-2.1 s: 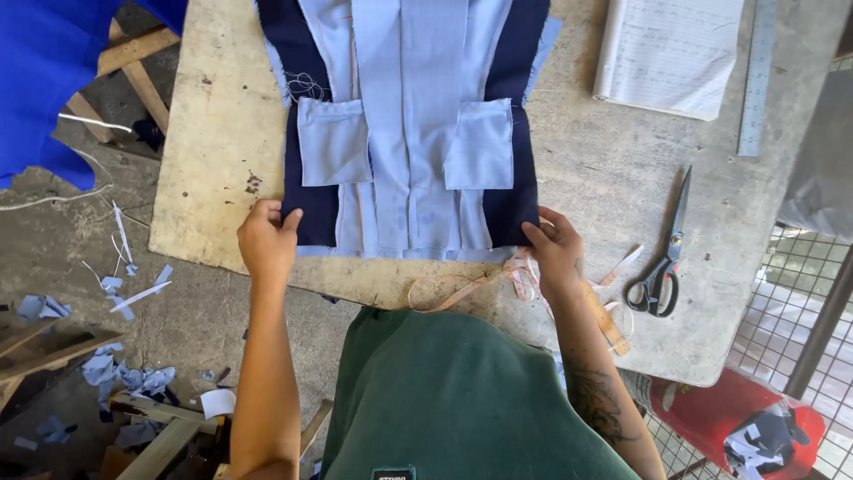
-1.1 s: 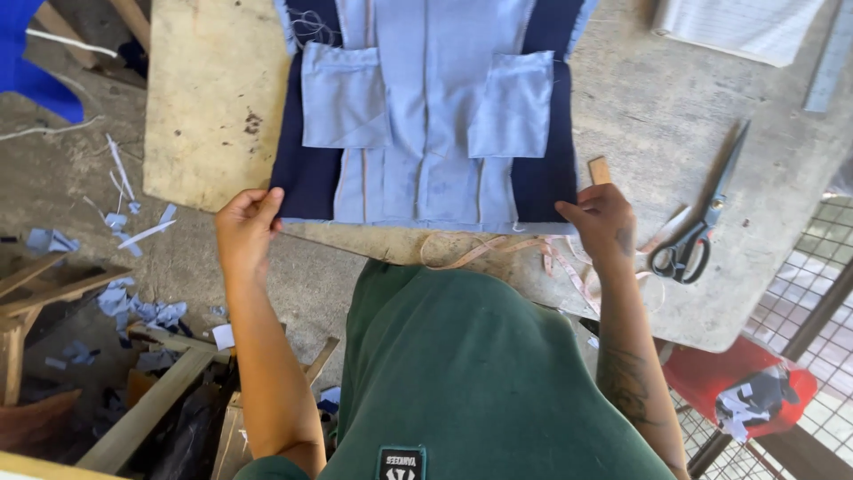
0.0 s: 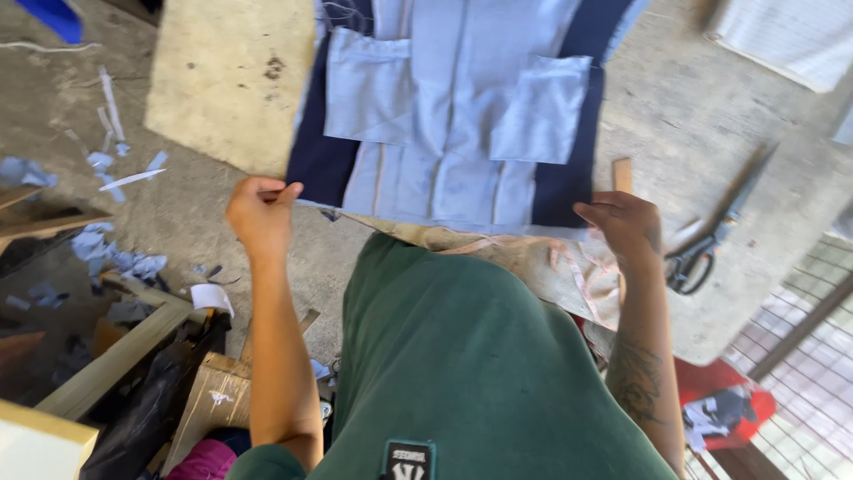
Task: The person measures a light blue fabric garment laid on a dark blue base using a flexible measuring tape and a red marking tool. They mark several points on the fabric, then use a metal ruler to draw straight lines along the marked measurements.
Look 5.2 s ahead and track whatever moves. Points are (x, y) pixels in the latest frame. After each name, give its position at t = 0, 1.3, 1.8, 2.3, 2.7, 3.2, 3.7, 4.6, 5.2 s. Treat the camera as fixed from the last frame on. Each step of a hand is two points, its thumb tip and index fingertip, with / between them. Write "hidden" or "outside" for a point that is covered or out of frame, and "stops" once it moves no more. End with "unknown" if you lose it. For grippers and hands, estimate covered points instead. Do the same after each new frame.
light blue and navy garment: (460, 33) (491, 16) outside outside outside outside outside outside outside
left hand: (299, 185)/(281, 188) (203, 93)/(200, 103) unknown
right hand: (577, 209)/(593, 200) (694, 173)/(688, 181) outside outside (563, 176)/(563, 148) (552, 196)/(558, 189) (546, 205)/(550, 220) outside outside

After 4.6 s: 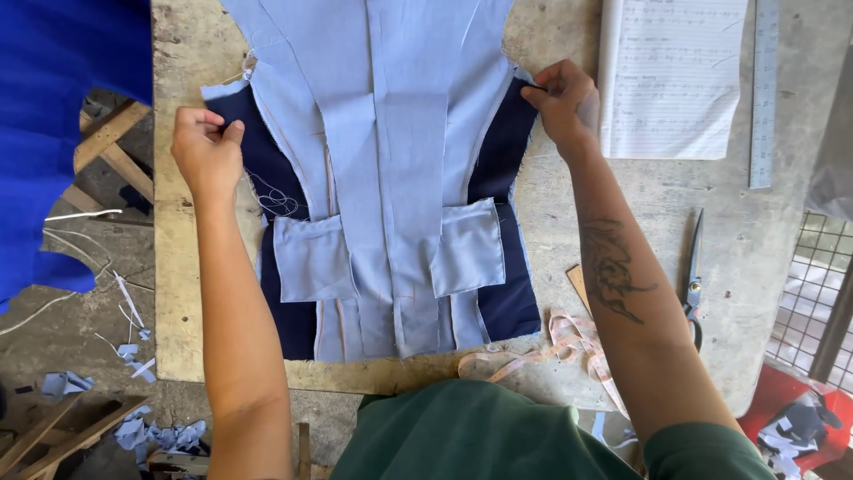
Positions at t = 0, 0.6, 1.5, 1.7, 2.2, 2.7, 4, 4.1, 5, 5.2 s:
black-handled tailor's scissors: (694, 291) (694, 291) (694, 291) (694, 291) (685, 283) (678, 302) (377, 289) (367, 276) (570, 244) (678, 243)
tangle of white thread: (276, 200) (276, 200) (258, 188) (266, 194) (257, 209) (234, 203) (250, 192) (251, 188) (31, 204) hidden
left hand: (238, 123)/(219, 121) (218, 98)/(208, 110) (267, 189)/(251, 159) (260, 189)/(256, 191) (259, 199)/(259, 201) (257, 197)/(262, 202) (267, 187)/(271, 191) (269, 188)/(273, 191) (177, 219)/(117, 189) (281, 269)/(249, 239)
right hand: (525, 92)/(537, 86) (526, 70)/(543, 80) (511, 201)/(521, 171) (631, 239)/(634, 227) (668, 314)/(683, 298) (651, 339)/(672, 327) (419, 323)/(397, 313) (395, 309)/(387, 305) (555, 301)/(562, 287) (652, 297)/(659, 278)

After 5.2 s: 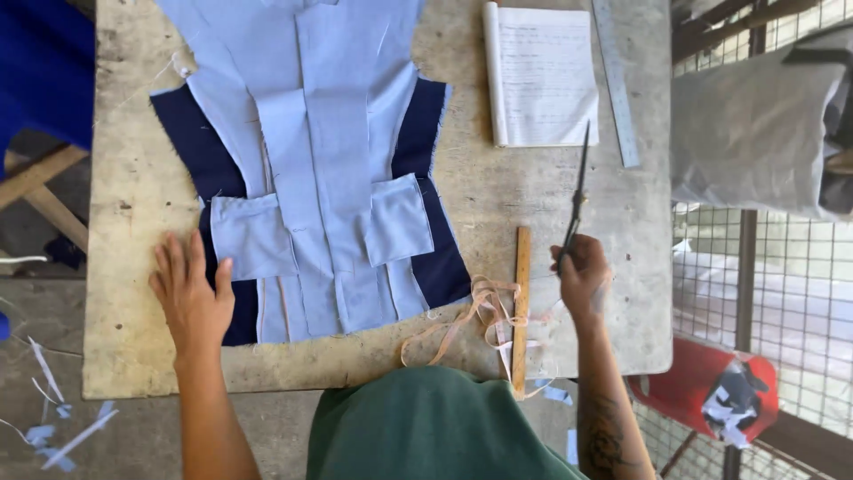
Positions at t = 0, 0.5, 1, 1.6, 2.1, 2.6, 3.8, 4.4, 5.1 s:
light blue and navy garment: (313, 147) (313, 147) (313, 147) (313, 147) (318, 171) (321, 185) (331, 199) (325, 186) (323, 191)
black-handled tailor's scissors: (577, 207) (554, 239) stops
pale pink measuring tape: (486, 313) (486, 313) (486, 313) (486, 313) (486, 313) (486, 313) (486, 313) (486, 313) (505, 332)
left hand: (227, 261)/(195, 233) (346, 293)/(346, 277) (388, 318)/(392, 311) (410, 316)/(416, 279) (187, 166)/(174, 167) (185, 169)/(167, 165) (231, 359)/(214, 360) (220, 353)/(202, 357) (424, 341)/(426, 314)
right hand: (567, 257)/(570, 241) (541, 278)/(553, 266) (591, 279)/(604, 268) (622, 308)/(623, 299) (474, 151)/(473, 145) (432, 118)/(448, 127) (478, 314)/(489, 310) (477, 308)/(486, 298) (525, 335)/(517, 318)

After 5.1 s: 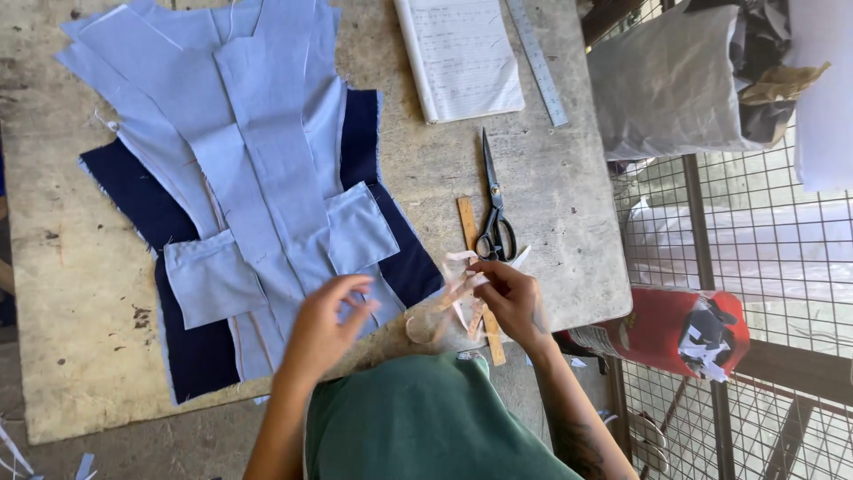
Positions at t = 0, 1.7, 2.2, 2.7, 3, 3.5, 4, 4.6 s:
pale pink measuring tape: (460, 287) hidden (543, 398) outside (320, 472) (231, 362) (190, 332) (209, 261)
wooden ruler: (480, 280) (480, 280) (480, 280) (479, 279) (477, 241) stops

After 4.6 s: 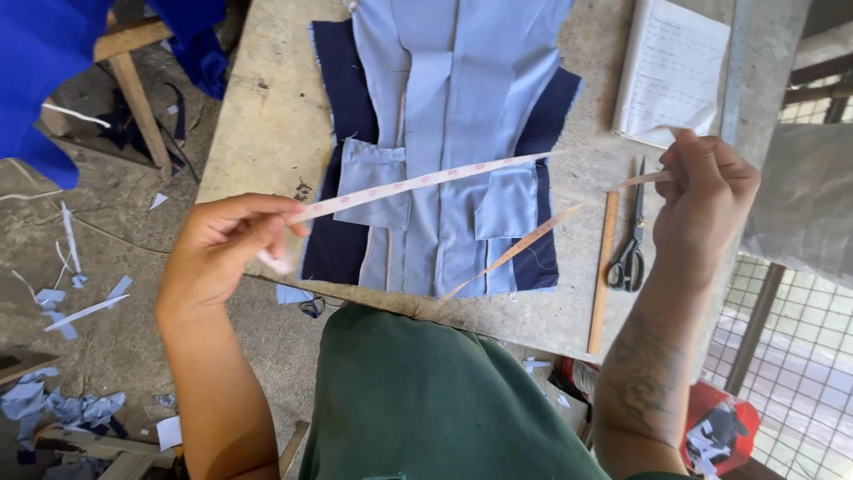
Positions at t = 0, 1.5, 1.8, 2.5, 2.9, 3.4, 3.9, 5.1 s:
pale pink measuring tape: (446, 175) (325, 281) (391, 211) (375, 228) (403, 242) (469, 215) (464, 51) (449, 45)
right hand: (668, 145)/(655, 164) (495, 297)/(487, 308) (541, 272)/(523, 278) (554, 266)/(539, 266) (496, 274)/(483, 272) (543, 227)/(535, 225) (573, 71)/(574, 81) (572, 68)/(574, 72)

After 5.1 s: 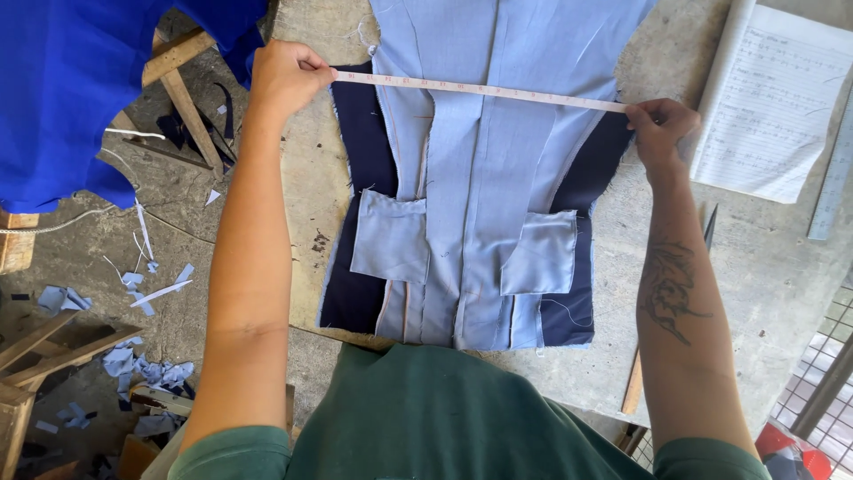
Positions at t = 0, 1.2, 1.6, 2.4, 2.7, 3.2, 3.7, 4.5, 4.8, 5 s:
pale pink measuring tape: (480, 89) (482, 94) (482, 91) (487, 92) (485, 91) (482, 88) (477, 86) (457, 80) (454, 77) (475, 84)
red tailor's chalk: hidden hidden hidden hidden hidden hidden (644, 124) (343, 70) (339, 68) hidden
right hand: (628, 107)/(630, 113) (639, 143)/(626, 113) (639, 141)/(625, 112) (636, 143)/(635, 109) (632, 145)/(627, 110) (631, 140)/(626, 109) (652, 110)/(651, 84) (336, 69)/(355, 88) (333, 68)/(354, 82) (351, 17)/(349, 35)

